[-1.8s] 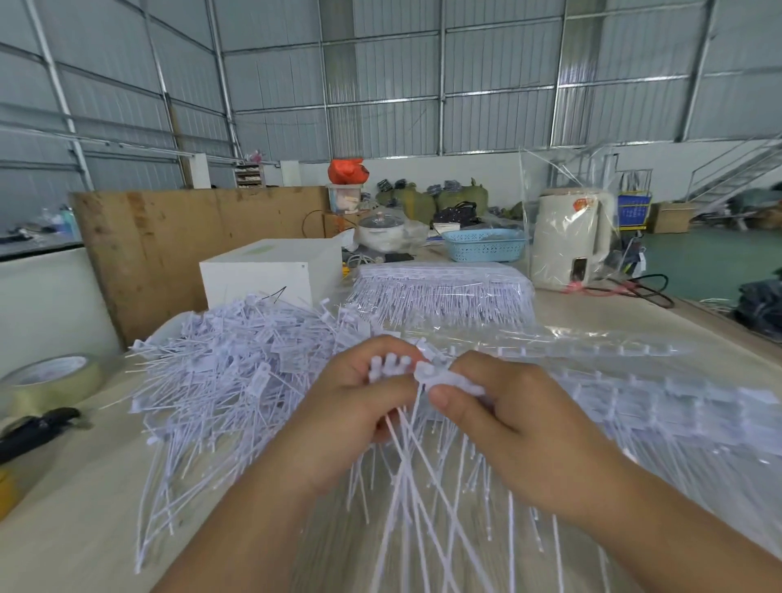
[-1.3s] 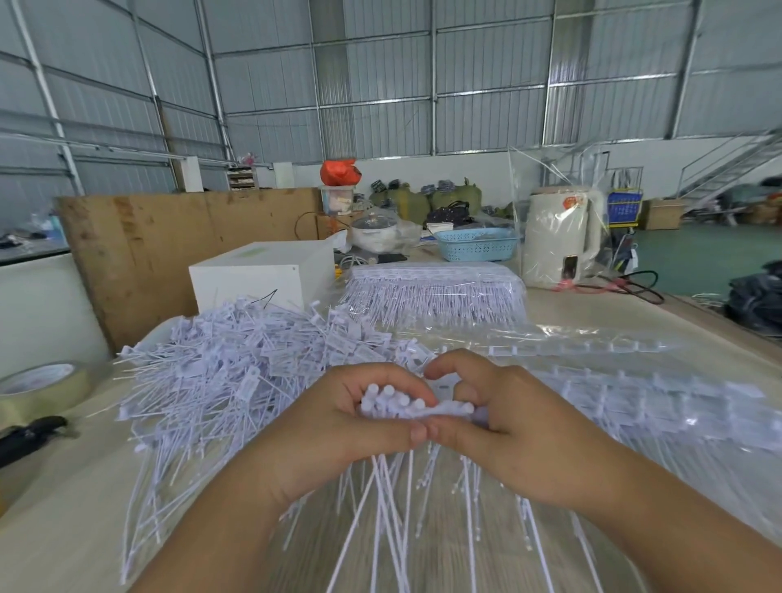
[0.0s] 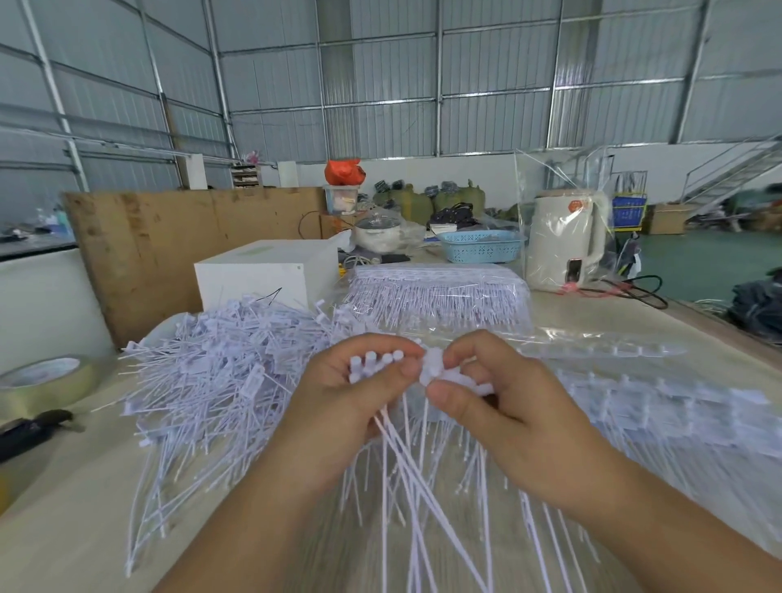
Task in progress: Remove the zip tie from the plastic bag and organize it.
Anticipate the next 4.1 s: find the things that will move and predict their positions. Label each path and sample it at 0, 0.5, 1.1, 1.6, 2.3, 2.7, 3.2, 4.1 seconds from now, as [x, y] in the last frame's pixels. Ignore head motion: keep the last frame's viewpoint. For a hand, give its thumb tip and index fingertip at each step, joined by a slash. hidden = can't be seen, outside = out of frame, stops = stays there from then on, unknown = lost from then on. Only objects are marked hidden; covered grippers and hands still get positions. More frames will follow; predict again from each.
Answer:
bunch of white zip ties: [406, 410] [406, 426] [411, 435] [398, 425] [403, 409] [383, 413] [403, 430] [392, 423]
left hand: [423, 373]/[425, 357] [429, 433]/[440, 406] [445, 448]/[456, 424] [431, 408]/[431, 405] [413, 358]/[404, 342] [402, 364]/[395, 349] [426, 428]/[445, 397] [426, 408]/[417, 384]
right hand: [434, 390]/[443, 378] [424, 424]/[420, 355] [446, 419]/[421, 342] [421, 422]/[462, 442] [431, 369]/[444, 400] [448, 343]/[468, 389] [436, 388]/[493, 423] [435, 412]/[483, 441]

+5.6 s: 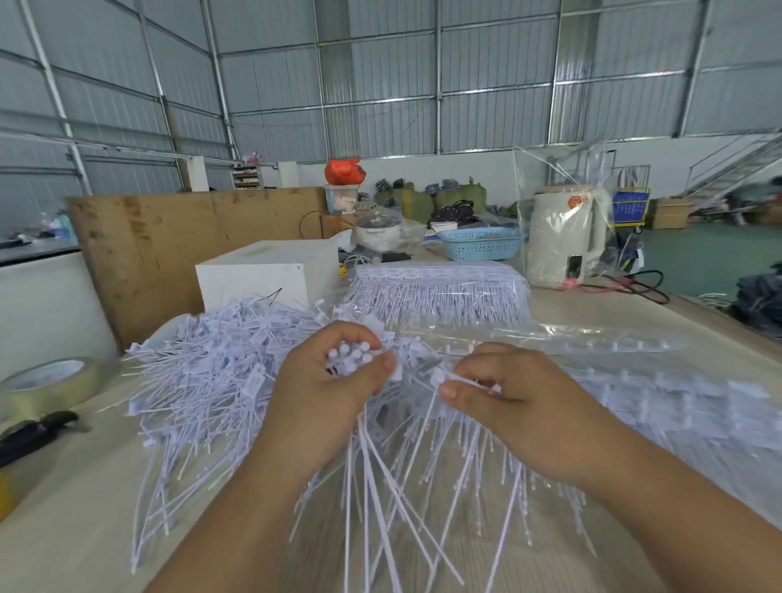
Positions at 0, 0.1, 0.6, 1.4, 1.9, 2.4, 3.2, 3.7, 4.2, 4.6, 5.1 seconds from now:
bunch of white zip ties: [371, 410] [381, 413] [404, 429] [399, 459] [393, 436] [376, 414] [412, 433] [394, 428] [385, 408] [374, 411] [373, 417]
left hand: [393, 357]/[382, 354] [415, 369]/[400, 369] [458, 436]/[437, 404] [434, 470]/[449, 450] [439, 430]/[425, 410] [397, 370]/[393, 363] [464, 433]/[449, 402] [446, 404]/[424, 385] [399, 354]/[391, 349] [399, 369]/[393, 365] [420, 375]/[410, 370]
right hand: [440, 381]/[469, 415] [432, 391]/[471, 420] [427, 419]/[487, 437] [422, 474]/[447, 434] [424, 426]/[456, 444] [467, 327]/[493, 372] [405, 441]/[409, 372] [431, 395]/[465, 418] [421, 360]/[439, 398] [404, 402]/[416, 424] [405, 396]/[410, 390]

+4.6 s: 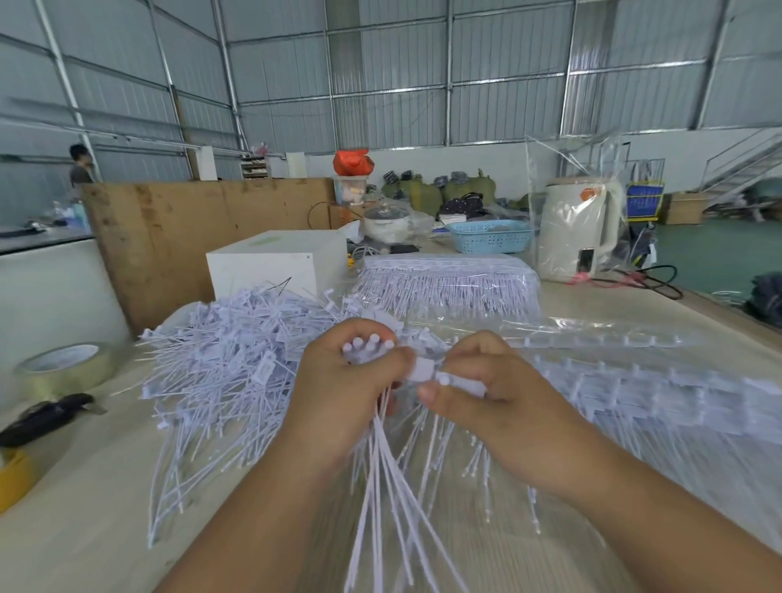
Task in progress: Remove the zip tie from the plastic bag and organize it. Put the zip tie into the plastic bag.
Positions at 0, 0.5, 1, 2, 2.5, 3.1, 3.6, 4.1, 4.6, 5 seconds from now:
bunch of white zip ties: [385, 397] [385, 402] [381, 407] [423, 412] [489, 371] hidden hidden hidden hidden hidden
small cluster of white zip ties: hidden hidden hidden hidden hidden hidden hidden [417, 341] [340, 255] hidden
left hand: [411, 357]/[404, 352] [432, 362]/[422, 357] [422, 382]/[414, 373] [422, 339]/[437, 346] [505, 468]/[504, 412] [331, 359]/[326, 332] [339, 354]/[337, 328] [400, 357]/[401, 353] [348, 310]/[355, 340] [400, 387]/[398, 364]
right hand: [415, 389]/[427, 410] [418, 381]/[422, 377] [418, 394]/[453, 428] [398, 414]/[390, 397] [482, 334]/[482, 327] [434, 421]/[437, 419] [423, 397]/[430, 344] [391, 429]/[394, 384] [426, 447]/[441, 382] [434, 459]/[419, 460]

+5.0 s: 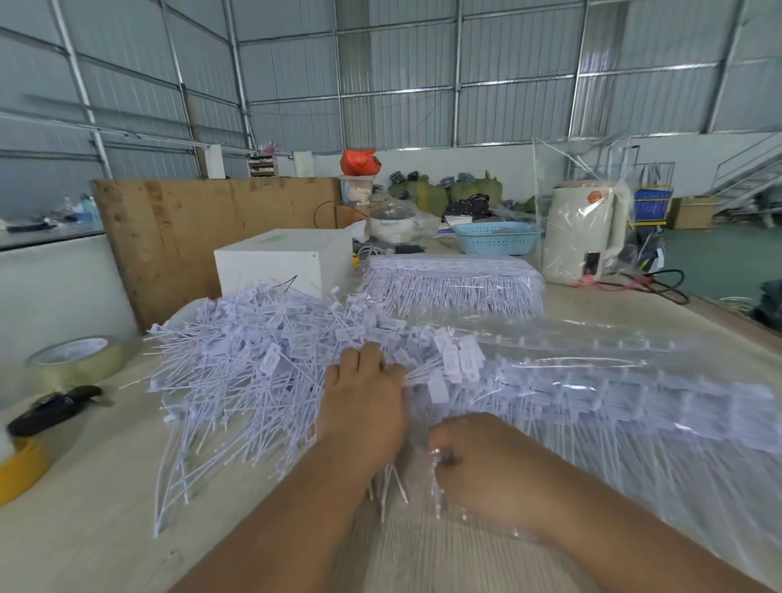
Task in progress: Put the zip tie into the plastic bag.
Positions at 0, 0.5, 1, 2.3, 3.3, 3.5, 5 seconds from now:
clear plastic bag of zip ties: [611, 410] [616, 411] [592, 408] [579, 405] [573, 402] [581, 403] hidden
left hand: [404, 385]/[402, 363] [381, 377]/[368, 350] [369, 363]/[376, 336] [420, 366]/[422, 358] [423, 373]/[433, 379] [424, 386]/[431, 397] unknown
right hand: [436, 458]/[421, 458] [459, 459]/[471, 483] [453, 423]/[459, 451] [471, 419]/[452, 424] [432, 427]/[436, 459] [414, 431]/[411, 433] [416, 396]/[416, 398]

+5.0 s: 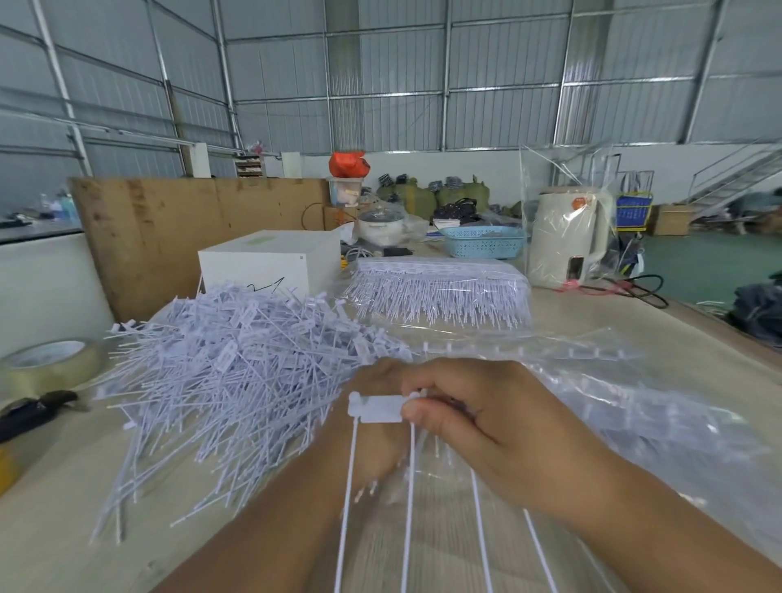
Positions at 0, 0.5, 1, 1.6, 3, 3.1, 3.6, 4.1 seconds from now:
strip of white zip ties: [440, 440] [421, 459] [446, 438] [440, 410] [449, 416] [446, 413] [418, 377] [419, 361]
right hand: [401, 401]/[401, 404] [375, 424]/[415, 429] [423, 396]/[484, 434] [433, 376]/[490, 414] [438, 381]/[449, 402] [429, 371]/[432, 386] [446, 386]/[478, 401] [504, 317]/[491, 304]

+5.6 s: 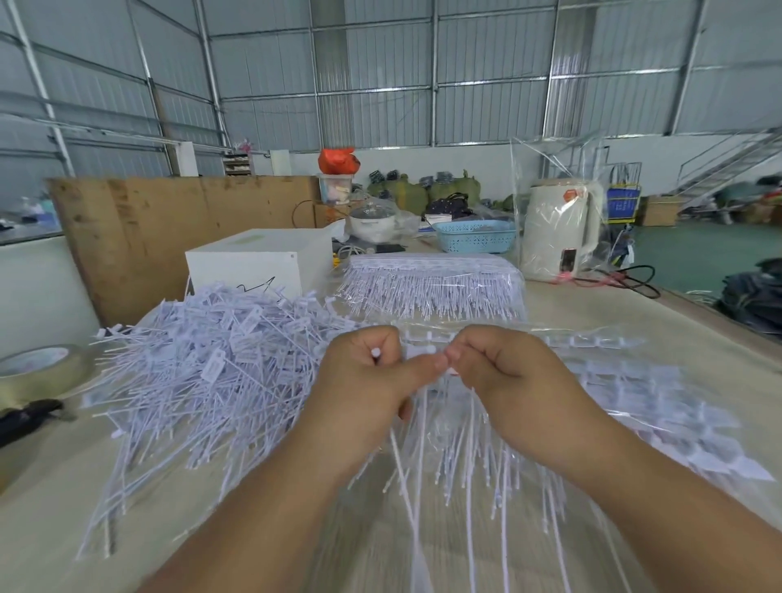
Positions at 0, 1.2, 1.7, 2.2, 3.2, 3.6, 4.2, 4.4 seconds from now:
strip of white zip ties: [446, 403] [454, 387] [448, 410] [431, 392] [448, 430] [439, 438] [430, 395] [423, 378]
left hand: [448, 358]/[379, 384] [443, 348]/[396, 376] [443, 389]/[387, 387] [386, 339]/[353, 350] [460, 391]/[480, 399] [447, 445]/[469, 430] [422, 330]/[411, 344] [359, 322]/[351, 329]
right hand: [444, 345]/[454, 385] [460, 315]/[478, 360] [432, 377]/[435, 385] [435, 353]/[441, 359] [444, 390]/[438, 291] [436, 415]/[424, 307] [438, 341]/[475, 390] [489, 303]/[508, 364]

